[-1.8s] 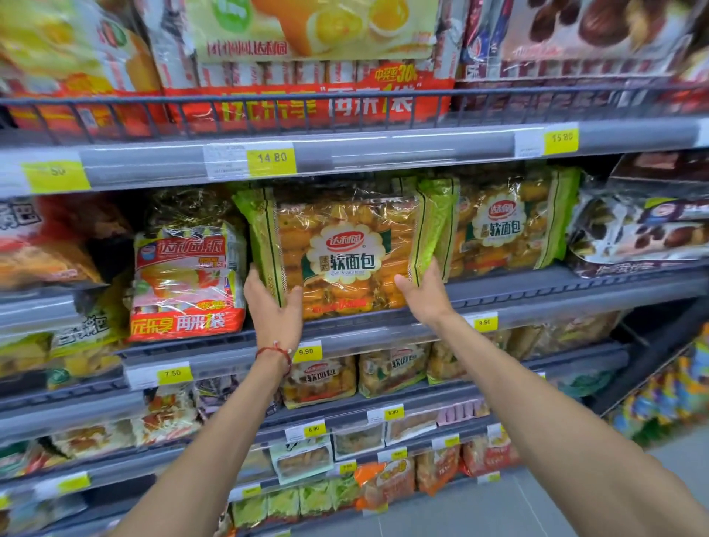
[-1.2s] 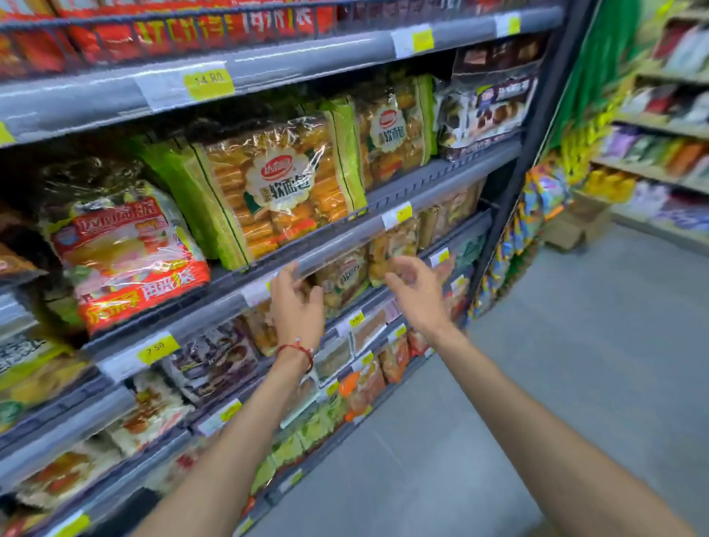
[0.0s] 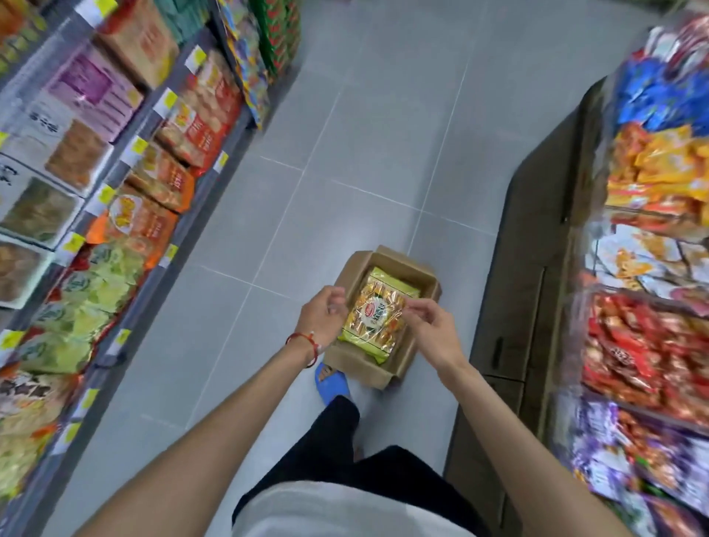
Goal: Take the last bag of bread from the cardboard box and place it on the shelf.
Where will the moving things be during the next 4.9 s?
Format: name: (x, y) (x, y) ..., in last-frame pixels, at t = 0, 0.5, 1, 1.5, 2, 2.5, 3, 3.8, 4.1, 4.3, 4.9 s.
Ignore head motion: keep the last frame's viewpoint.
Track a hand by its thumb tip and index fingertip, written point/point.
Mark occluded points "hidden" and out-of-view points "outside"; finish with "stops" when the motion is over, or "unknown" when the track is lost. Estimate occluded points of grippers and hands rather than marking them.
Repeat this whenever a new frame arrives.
large green-edged bag of bread: (377, 314) (377, 314) (377, 314) (372, 320) (372, 325) (382, 322) (365, 299) (193, 316) (113, 249) (46, 169) outside
left hand: (340, 309)/(344, 294) (369, 302)/(374, 297) (387, 340)/(386, 339) (367, 328)/(347, 340) (363, 328)/(346, 337) (362, 315)/(346, 327) (339, 295)/(322, 301) (58, 385)/outside outside outside outside
right hand: (408, 312)/(405, 304) (423, 288)/(418, 284) (416, 300)/(411, 298) (391, 292)/(394, 277) (385, 295)/(388, 283) (401, 282)/(401, 270) (400, 262)/(396, 250) (225, 304)/(217, 281) (139, 221)/(136, 190) (78, 126)/(74, 93) outside

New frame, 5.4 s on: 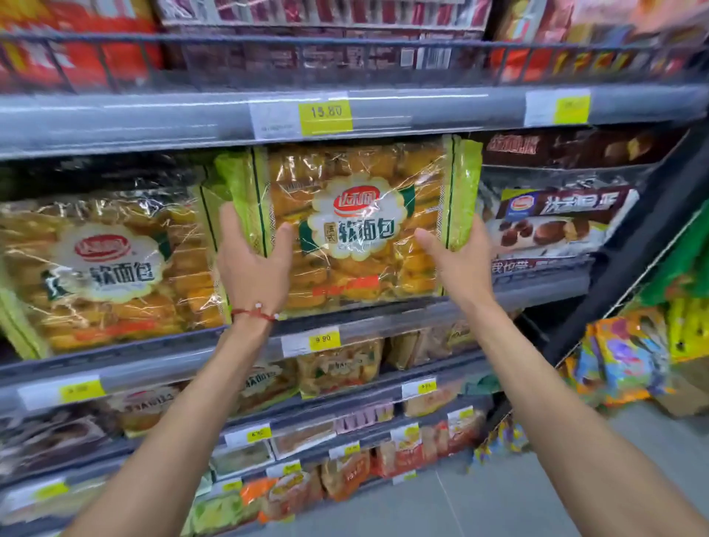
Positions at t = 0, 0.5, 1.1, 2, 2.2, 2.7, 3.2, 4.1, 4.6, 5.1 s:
large green-edged bag of bread: (357, 221) (364, 222) (363, 228) stops
left hand: (287, 222)/(238, 208) (307, 233)/(246, 218) (307, 239)/(260, 225) (260, 197)/(257, 199) (259, 195)/(248, 197) (250, 210)/(250, 217) (257, 202)/(258, 210) (300, 195)/(317, 175) (308, 194)/(299, 181) (315, 264)/(277, 239)
right hand: (417, 226)/(447, 206) (410, 222)/(439, 210) (419, 225)/(439, 210) (450, 185)/(447, 179) (452, 190)/(457, 182) (458, 171)/(449, 162) (457, 168)/(452, 161) (425, 179)/(406, 173) (443, 188)/(406, 161) (432, 256)/(451, 223)

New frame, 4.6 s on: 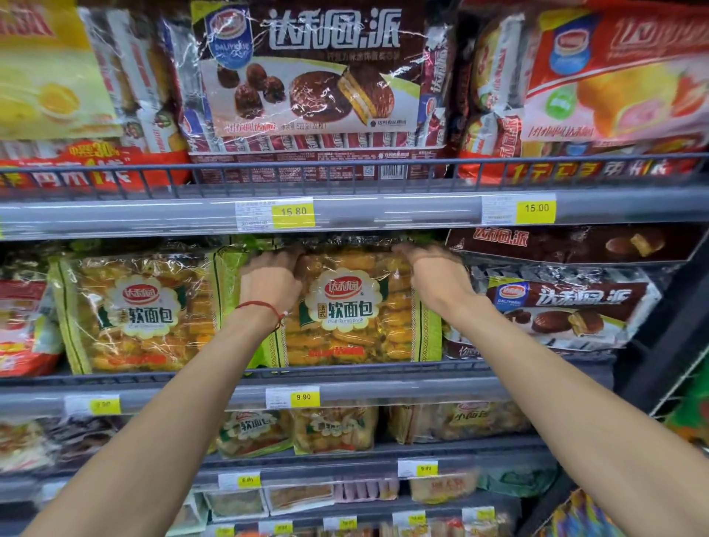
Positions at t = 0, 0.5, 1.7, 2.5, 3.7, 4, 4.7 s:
large green-edged bag of bread: (144, 309) (144, 309) (144, 309) (144, 309) (153, 303) (158, 303) (160, 304)
left hand: (299, 267)/(297, 254) (300, 327)/(271, 301) (316, 338)/(288, 289) (326, 329)/(304, 278) (121, 331)/(89, 290) (113, 328)/(84, 289) (136, 331)/(79, 291)
right hand: (425, 270)/(395, 243) (415, 334)/(437, 303) (384, 339)/(415, 283) (369, 335)/(399, 281) (194, 332)/(214, 277) (200, 331)/(224, 282) (172, 332)/(231, 299)

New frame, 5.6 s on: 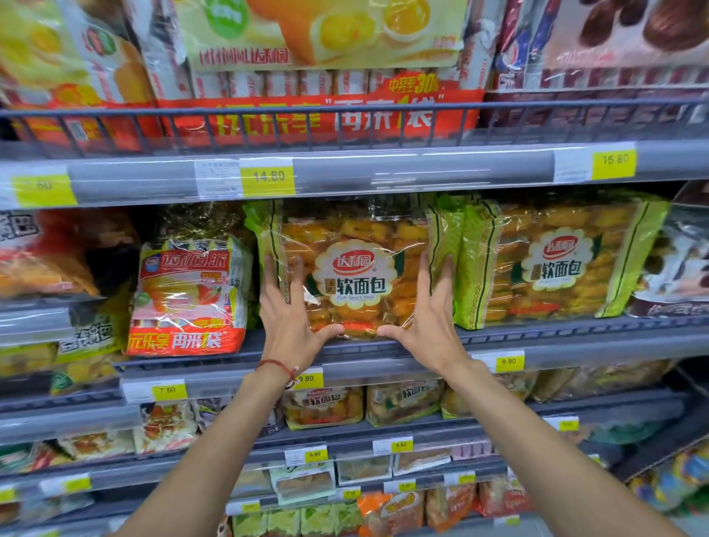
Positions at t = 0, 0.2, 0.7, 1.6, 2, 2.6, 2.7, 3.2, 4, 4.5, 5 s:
large green-edged bag of bread: (354, 269) (357, 269) (355, 269) (349, 269) (347, 271) (349, 271) (347, 271) (318, 272) (298, 259) stops
left hand: (350, 328)/(296, 257) (350, 328)/(293, 254) (340, 283)/(269, 226) (326, 250)/(243, 210) (333, 278)/(245, 224) (336, 306)/(265, 243) (337, 305)/(269, 251) (423, 292)/(359, 254) (434, 314)/(392, 280) (421, 452)/(417, 426) (394, 405)/(369, 398)
right hand: (372, 328)/(429, 250) (372, 323)/(429, 246) (378, 313)/(437, 220) (390, 268)/(467, 204) (389, 295)/(462, 224) (387, 316)/(447, 250) (394, 314)/(448, 251) (486, 287)/(527, 245) (507, 310)/(526, 276) (484, 450)/(475, 429) (433, 424)/(445, 396)

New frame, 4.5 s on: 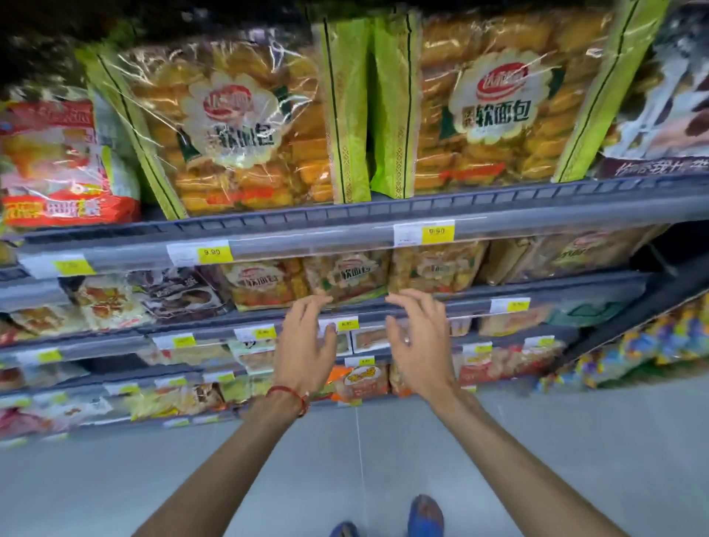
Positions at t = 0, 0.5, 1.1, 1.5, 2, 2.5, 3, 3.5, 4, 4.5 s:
left hand: (331, 322)/(330, 299) (328, 286)/(306, 281) (309, 275)/(298, 262) (307, 289)/(290, 255) (319, 294)/(297, 252) (360, 312)/(345, 279) (415, 282)/(394, 268) (391, 296)/(360, 278) (376, 274)/(325, 255) (374, 263)/(323, 249)
right hand: (393, 319)/(390, 301) (368, 304)/(384, 278) (359, 293)/(386, 261) (363, 292)/(384, 261) (356, 292)/(379, 251) (398, 306)/(396, 292) (447, 286)/(479, 257) (449, 300)/(490, 274) (416, 275)/(473, 253) (414, 269)/(469, 253)

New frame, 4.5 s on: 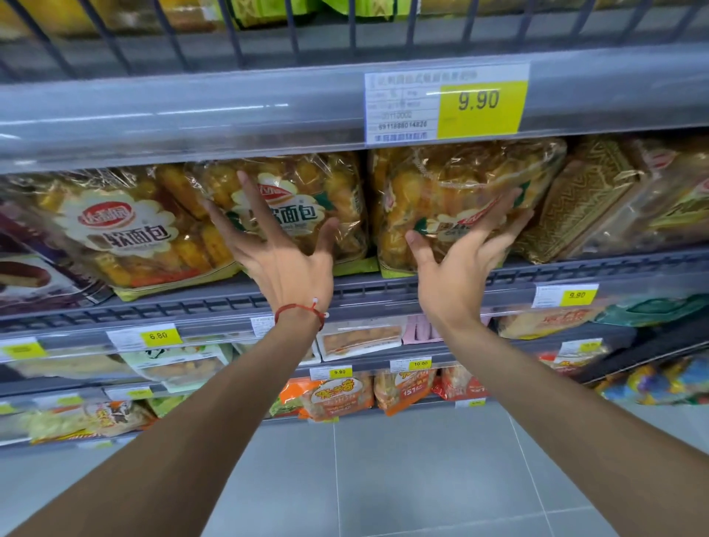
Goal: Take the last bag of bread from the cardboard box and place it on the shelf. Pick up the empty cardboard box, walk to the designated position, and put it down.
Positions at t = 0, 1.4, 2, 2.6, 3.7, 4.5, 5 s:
left hand: (341, 211)/(245, 182) (267, 503)/(285, 428) outside unknown
right hand: (414, 225)/(515, 195) (345, 497)/(369, 455) outside unknown

